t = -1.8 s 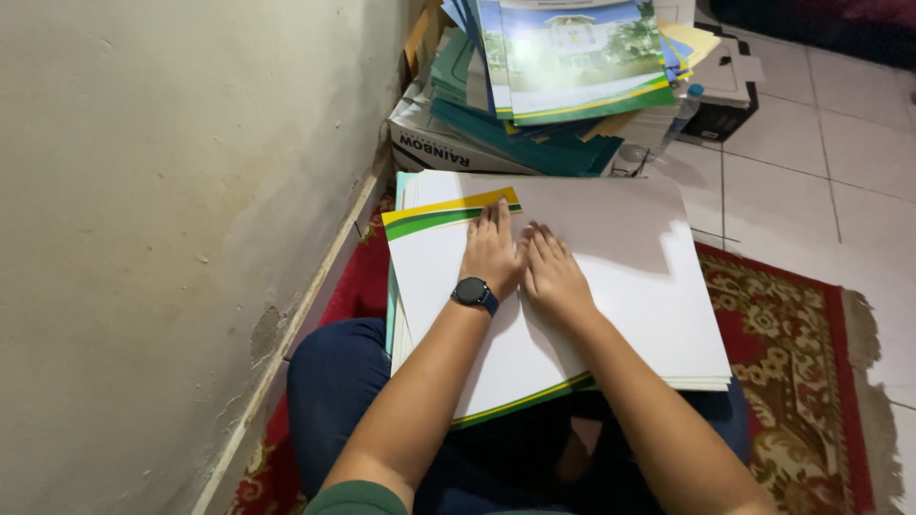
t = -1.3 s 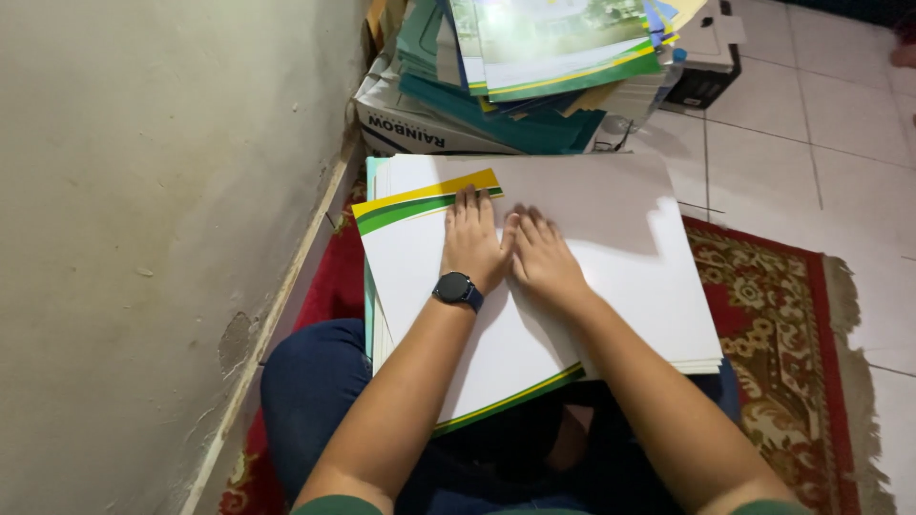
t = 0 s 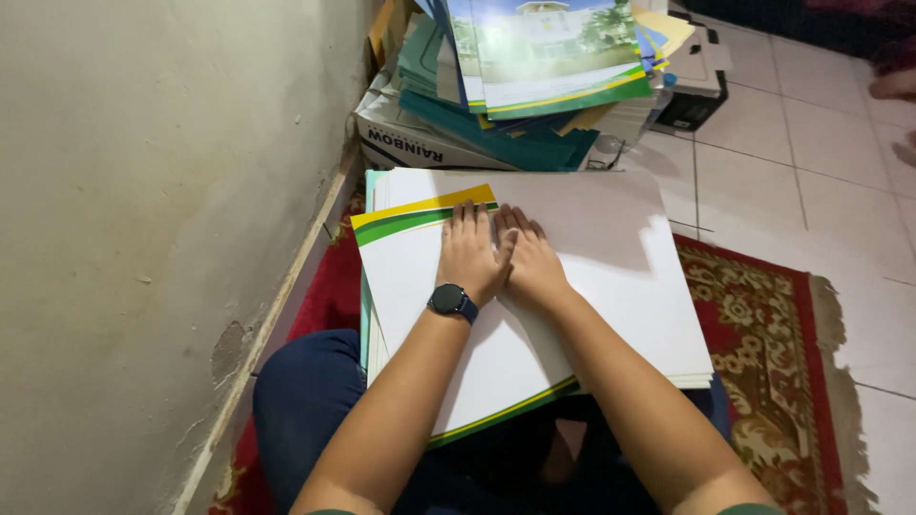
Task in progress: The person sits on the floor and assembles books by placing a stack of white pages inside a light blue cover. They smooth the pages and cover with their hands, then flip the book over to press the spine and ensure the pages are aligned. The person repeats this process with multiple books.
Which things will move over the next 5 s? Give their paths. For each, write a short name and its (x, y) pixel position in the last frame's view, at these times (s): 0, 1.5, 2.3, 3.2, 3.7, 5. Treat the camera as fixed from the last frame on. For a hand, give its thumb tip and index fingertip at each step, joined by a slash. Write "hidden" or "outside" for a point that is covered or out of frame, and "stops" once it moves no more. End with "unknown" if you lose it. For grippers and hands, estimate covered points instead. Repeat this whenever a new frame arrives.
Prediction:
left hand: (518, 233)/(483, 207) (506, 248)/(498, 212) (493, 246)/(490, 208) (504, 200)/(488, 171) (502, 237)/(494, 203) (511, 206)/(492, 176)
right hand: (498, 264)/(494, 218) (536, 338)/(542, 297) (492, 223)/(489, 191) (538, 343)/(539, 298) (530, 327)/(530, 286) (541, 354)/(542, 310)

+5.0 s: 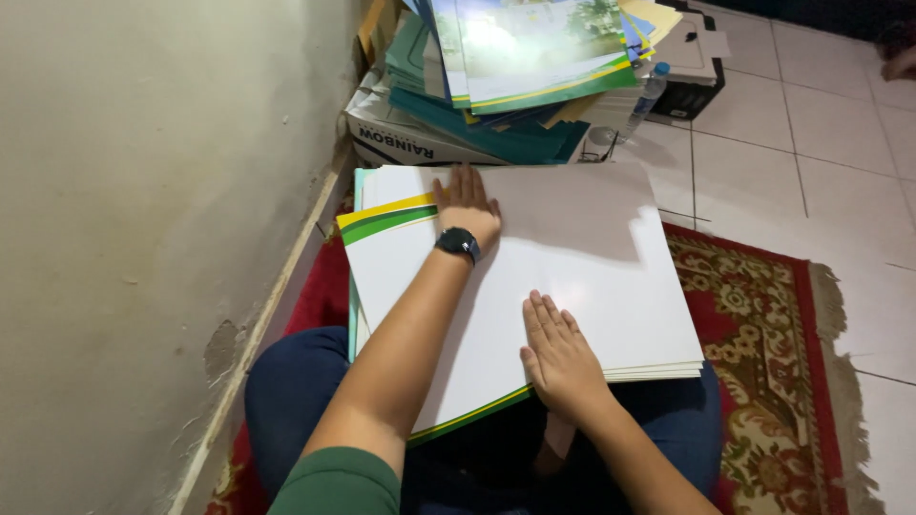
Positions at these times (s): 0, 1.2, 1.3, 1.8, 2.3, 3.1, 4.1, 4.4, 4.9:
printed folder cover with green and yellow stripes: (434, 312) (470, 298) (526, 263) (489, 276) (515, 284) (654, 26) (526, 15) stops
left hand: (495, 202)/(476, 173) (525, 293)/(519, 299) (511, 292)/(496, 315) (466, 273)/(472, 330) (478, 278)/(482, 327) (516, 297)/(502, 320) (516, 307)/(508, 315) (529, 313)/(529, 290) (542, 332)/(535, 287)
right hand: (523, 349)/(525, 305) (569, 301)/(566, 301) (609, 293)/(604, 292) (516, 382)/(528, 373) (617, 377)/(576, 378) (674, 104)/(686, 72) (624, 292)/(625, 286) (667, 328)/(690, 313) (683, 333)/(702, 309)

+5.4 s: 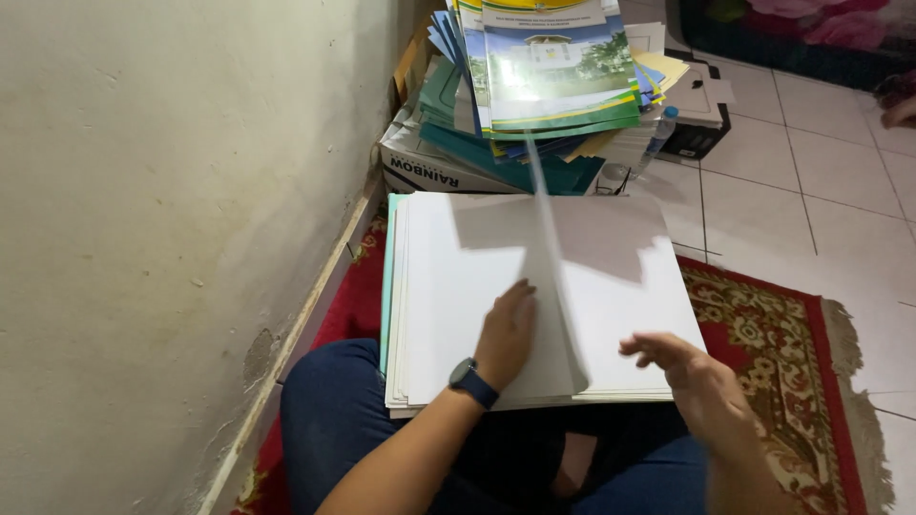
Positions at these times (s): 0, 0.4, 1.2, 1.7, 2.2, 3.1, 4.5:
printed folder cover with green and yellow stripes: (541, 279) (491, 291) (480, 317) (468, 319) (474, 316) (470, 308) (474, 314)
left hand: (529, 305)/(532, 291) (432, 272)/(399, 248) (532, 273)/(526, 245) (527, 270)/(525, 240) (520, 265)/(514, 234) (536, 260)/(510, 224) (521, 252)/(510, 224)
right hand: (686, 366)/(631, 341) (570, 364)/(567, 332) (534, 362)/(544, 317) (523, 339)/(535, 299) (518, 287)/(522, 252) (505, 267)/(509, 229) (516, 286)/(523, 252)

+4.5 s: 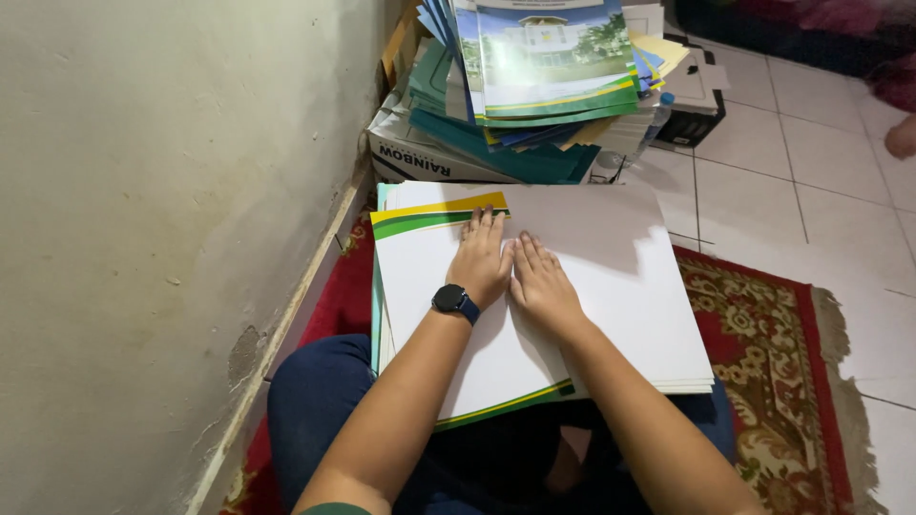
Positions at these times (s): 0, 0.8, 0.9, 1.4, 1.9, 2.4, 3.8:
right hand: (508, 278)/(514, 243) (514, 295)/(523, 260) (514, 299)/(523, 263) (496, 238)/(496, 199) (517, 301)/(522, 264) (517, 309)/(523, 270) (539, 346)/(536, 303)

